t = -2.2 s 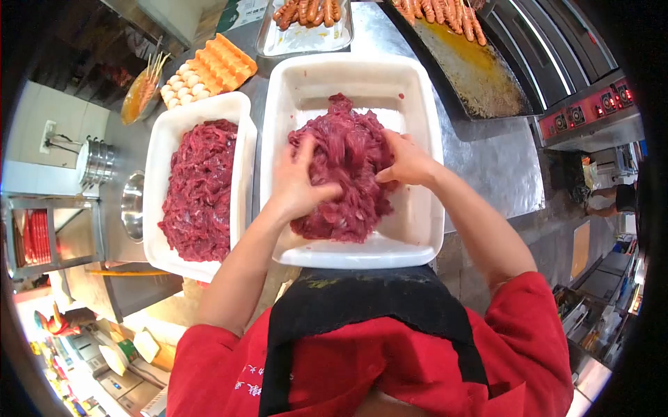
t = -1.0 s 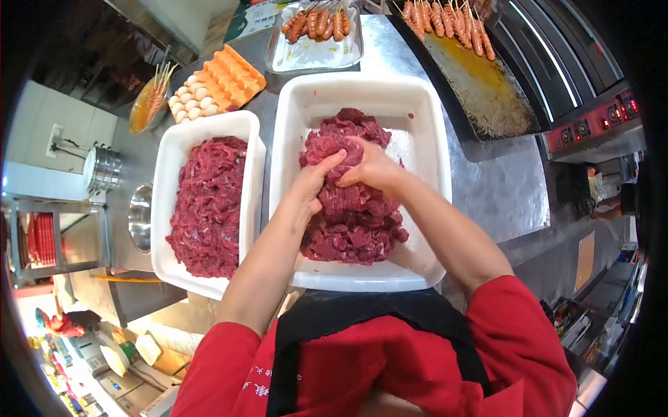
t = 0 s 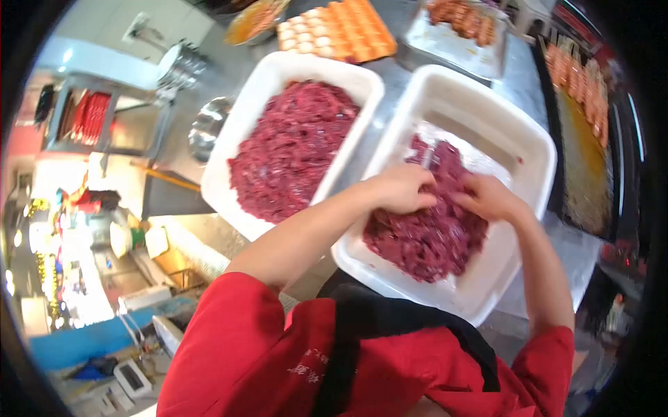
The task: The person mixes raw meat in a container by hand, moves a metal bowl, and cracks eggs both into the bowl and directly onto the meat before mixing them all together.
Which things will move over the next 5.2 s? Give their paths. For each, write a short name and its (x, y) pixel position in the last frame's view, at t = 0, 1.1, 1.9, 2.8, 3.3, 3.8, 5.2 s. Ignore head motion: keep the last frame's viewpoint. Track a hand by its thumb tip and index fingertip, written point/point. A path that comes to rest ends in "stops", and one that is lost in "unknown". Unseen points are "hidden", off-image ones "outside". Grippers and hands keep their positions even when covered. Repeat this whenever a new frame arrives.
larger pile of sliced raw meat: (292, 149) (214, 153) (221, 155) (284, 154) (233, 148) (264, 144) (291, 158)
left hand: (433, 200)/(426, 188) (179, 124)/(192, 103) (212, 113)/(230, 99) (259, 125)/(270, 111) (236, 103)/(247, 106) (227, 185)/(238, 180) (294, 130)/(311, 94)
right hand: (457, 198)/(464, 192) (204, 93)/(213, 81) (216, 129)/(222, 121) (314, 178)/(325, 152) (234, 110)/(253, 92) (267, 205)/(252, 164) (304, 138)/(322, 102)

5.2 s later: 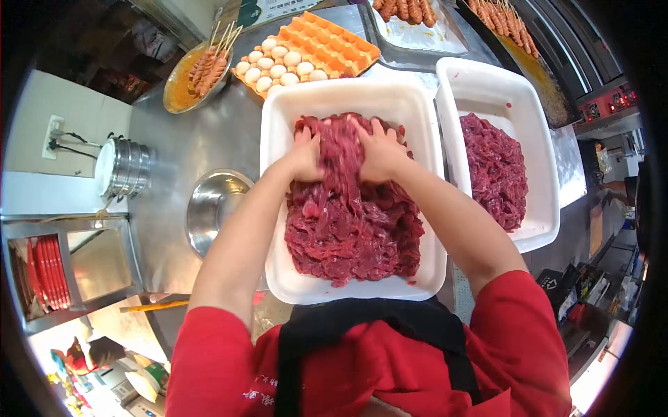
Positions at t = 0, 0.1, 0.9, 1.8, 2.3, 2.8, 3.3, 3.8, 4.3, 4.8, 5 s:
larger pile of sliced raw meat: (352, 200) (353, 199) (350, 202) (339, 203) (330, 208) (326, 228) stops
stainless steel bowl: (224, 213) (224, 213) (224, 213) (224, 213) (224, 213) (219, 244) (194, 301) outside outside (189, 402) (184, 316)
left hand: (328, 172)/(324, 125) (342, 156)/(328, 129) (335, 284)/(341, 248) (299, 128)/(300, 91) (238, 237)/(219, 220) (206, 286)/(201, 280) (195, 341)/(192, 338) outside outside outside (192, 350)/(187, 347)
right hand: (362, 171)/(356, 126) (360, 153)/(358, 120) (390, 249)/(382, 225) (371, 121)/(380, 71) (391, 212)/(378, 187) (310, 197)/(299, 166) (323, 222)/(310, 190) (298, 226)/(307, 207) (193, 362)/(171, 352) (368, 263)/(371, 239) (360, 255)/(350, 213)

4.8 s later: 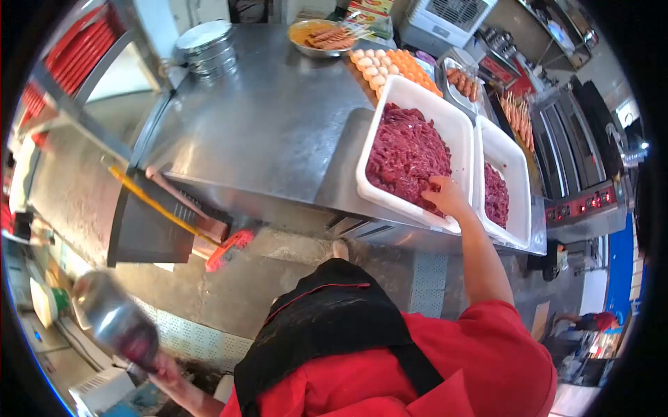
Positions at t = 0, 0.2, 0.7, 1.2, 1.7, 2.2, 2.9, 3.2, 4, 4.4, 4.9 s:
larger pile of sliced raw meat: (407, 158) (407, 158) (416, 158) (420, 154) (444, 142) (424, 148) (416, 153) (442, 139) (435, 149) (440, 146) (431, 143)
stainless steel bowl: (115, 316) (201, 189) (263, 142) stops
left hand: (146, 360)/(147, 361) (187, 229)/(181, 224) (270, 117)/(250, 108) (425, 141)/(418, 148) (440, 154)/(441, 112) (427, 139)/(425, 149) (407, 151)/(405, 166) (455, 116)/(453, 120) (428, 134)/(424, 141) (436, 162)/(435, 136) (430, 121)/(430, 132)
right hand: (424, 194)/(427, 181) (419, 188)/(423, 156) (429, 143)/(424, 122) (435, 147)/(423, 156) (454, 147)/(454, 134) (433, 146)/(419, 153) (429, 175)/(421, 179) (456, 125)/(443, 125) (438, 146)/(434, 133) (446, 162)/(456, 140) (440, 133)/(436, 124)

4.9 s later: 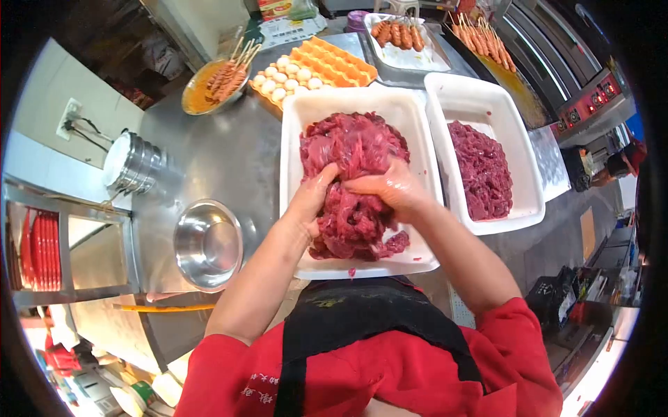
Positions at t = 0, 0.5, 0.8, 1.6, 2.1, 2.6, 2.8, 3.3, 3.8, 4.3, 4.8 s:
larger pile of sliced raw meat: (355, 183) (354, 184) (355, 184) (352, 185) (354, 188) (361, 188) (365, 190) (371, 191) (390, 186) (329, 172) (329, 172)
white plastic tub: (359, 182) (359, 182) (359, 182) (359, 183) (365, 183) (376, 186) (376, 189) (384, 188) (401, 179) (385, 181) (385, 181)
orange egg tray with eggs: (311, 73) (311, 73) (311, 73) (311, 73) (311, 73) (311, 79) (310, 78) (292, 105) (266, 123) (243, 135) (241, 142)
pale egg: hidden hidden hidden hidden (306, 96) (314, 102) (309, 100) (283, 124) (253, 144) (226, 157) (221, 166)
pale egg: hidden hidden hidden hidden (294, 88) (304, 94) (301, 93) (286, 112) (258, 129) (234, 144) (230, 150)
pale egg: hidden hidden hidden hidden hidden hidden hidden (276, 133) (250, 147) (229, 166) (224, 167)
left hand: (336, 162)/(351, 165) (344, 213)/(318, 178) (340, 156)/(344, 164) (302, 187)/(287, 175) (303, 199)/(289, 196) (299, 119)/(310, 120) (291, 113)/(305, 112) (261, 145)/(259, 141) (235, 159)/(236, 161) (218, 184)/(218, 176) (225, 175)/(221, 168)
right hand: (348, 184)/(345, 162) (389, 196)/(399, 157) (353, 153)/(347, 155) (357, 272)/(360, 266) (334, 175)/(324, 146) (442, 205)/(450, 171) (443, 206)/(453, 191) (448, 188)/(460, 174) (452, 187)/(454, 175) (264, 178)/(268, 168) (274, 180)/(284, 176)

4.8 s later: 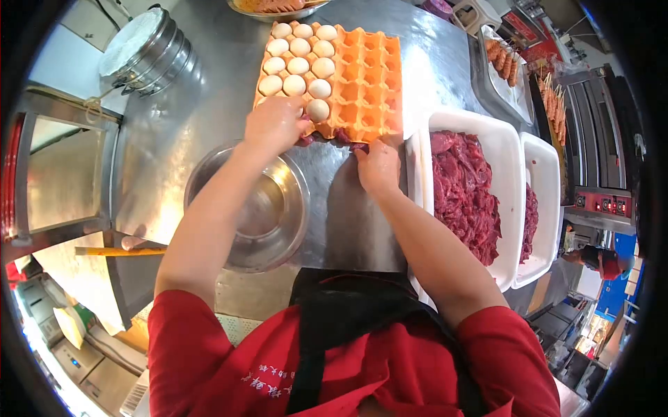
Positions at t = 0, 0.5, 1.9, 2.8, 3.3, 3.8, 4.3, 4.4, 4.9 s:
pale egg: (317, 109) (318, 110) hidden (284, 97) (523, 147) (575, 258) (567, 255) (561, 250) (556, 248)
pale egg: (319, 89) (320, 88) (323, 87) (321, 84) (536, 145) (572, 234) (561, 244) (556, 241) (557, 233)
left hand: (303, 119)/(299, 106) (309, 127)/(303, 122) (325, 108)/(328, 104) (270, 94)/(283, 96) (497, 117)/(504, 123) (571, 229)/(566, 229) (557, 247)/(558, 232) (551, 246)/(551, 230) (551, 234)/(548, 222)
right hand: (358, 151)/(370, 150) (341, 147)/(346, 139) (373, 99)/(366, 88) (326, 94)/(321, 78) (532, 156)/(538, 135) (574, 239)/(568, 228) (562, 249)/(561, 236) (559, 248)/(557, 237) (567, 238)/(564, 228)

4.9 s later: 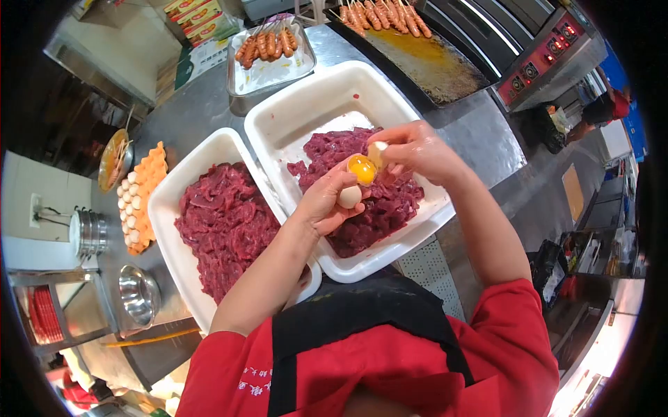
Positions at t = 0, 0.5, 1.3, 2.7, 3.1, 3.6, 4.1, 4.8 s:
pale egg: (350, 195) (348, 181) (346, 187) (256, 223) (189, 280) (151, 309) (135, 321) (122, 322)
pale egg: (364, 166) (351, 154) (372, 175) (265, 217) (171, 272) (123, 310) stops
left hand: (356, 176)/(360, 158) (342, 155)/(364, 151) (366, 171)/(369, 159) (268, 205)/(273, 186) (175, 262)/(180, 249) (131, 300)/(130, 293) (137, 317)/(133, 312) (120, 323)/(119, 314)
right hand: (386, 156)/(371, 147) (389, 165)/(391, 145) (382, 143)/(367, 153) (357, 129)/(354, 133) (357, 172)/(354, 175) (367, 151)/(363, 155) (108, 281)/(114, 284) (134, 244)/(129, 234)

